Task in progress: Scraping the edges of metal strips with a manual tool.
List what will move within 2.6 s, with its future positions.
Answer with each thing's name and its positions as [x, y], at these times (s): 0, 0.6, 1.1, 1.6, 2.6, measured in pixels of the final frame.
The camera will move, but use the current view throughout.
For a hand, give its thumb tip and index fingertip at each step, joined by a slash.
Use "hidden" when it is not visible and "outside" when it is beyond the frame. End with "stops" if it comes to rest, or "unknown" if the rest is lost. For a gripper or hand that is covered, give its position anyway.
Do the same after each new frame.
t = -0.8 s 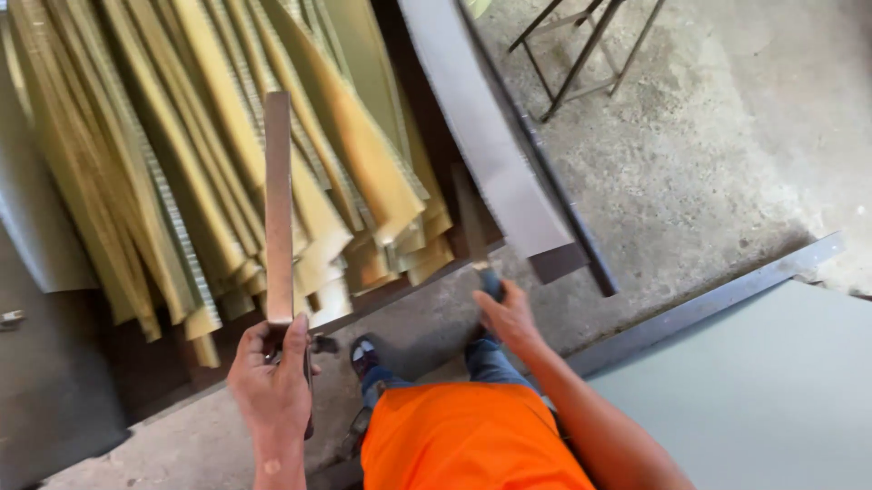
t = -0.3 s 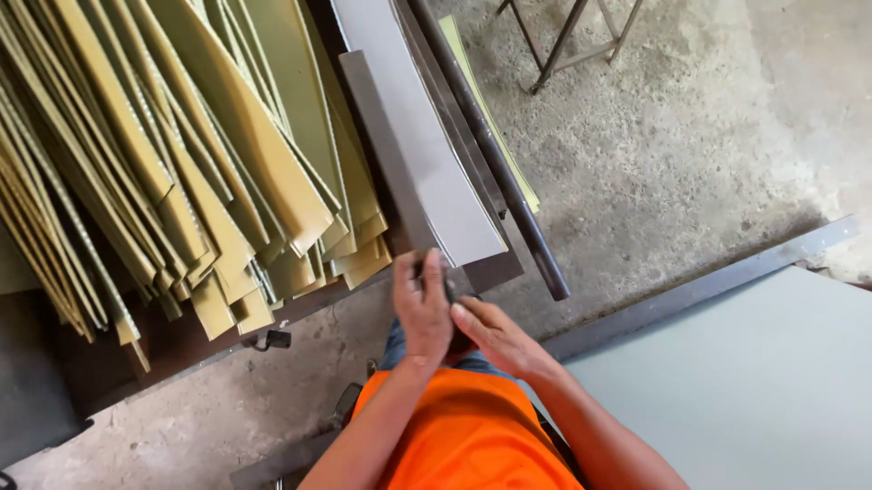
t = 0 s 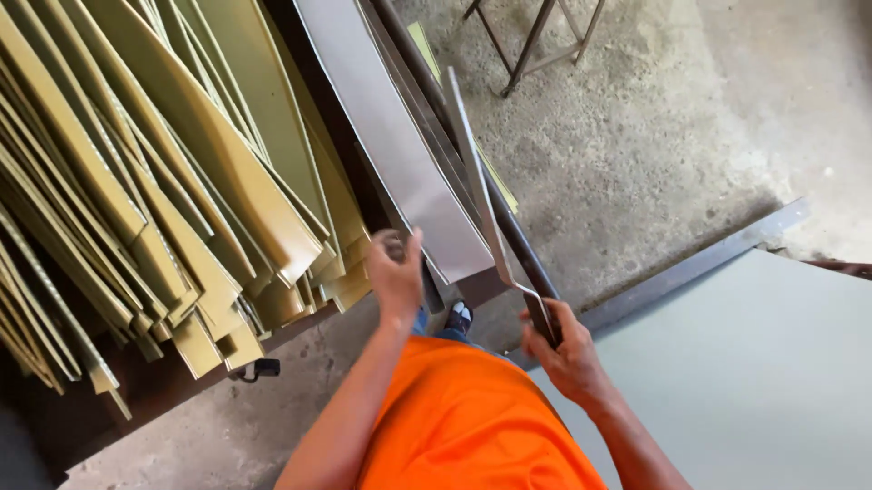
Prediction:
long flat metal tool with offset handle: [493, 225] [493, 243] [536, 222] [502, 260] [472, 187]
curved grey metal strip: [381, 133] [382, 136] [385, 132] [380, 135] [391, 156]
left hand: [419, 233]/[397, 236] [429, 206]/[417, 200] [429, 207]/[414, 202] [430, 211]/[409, 209] [440, 215]/[422, 211]
right hand: [525, 318]/[528, 304] [517, 315]/[531, 324] [530, 309]/[548, 325] [530, 328]/[551, 342] [502, 276]/[524, 289]

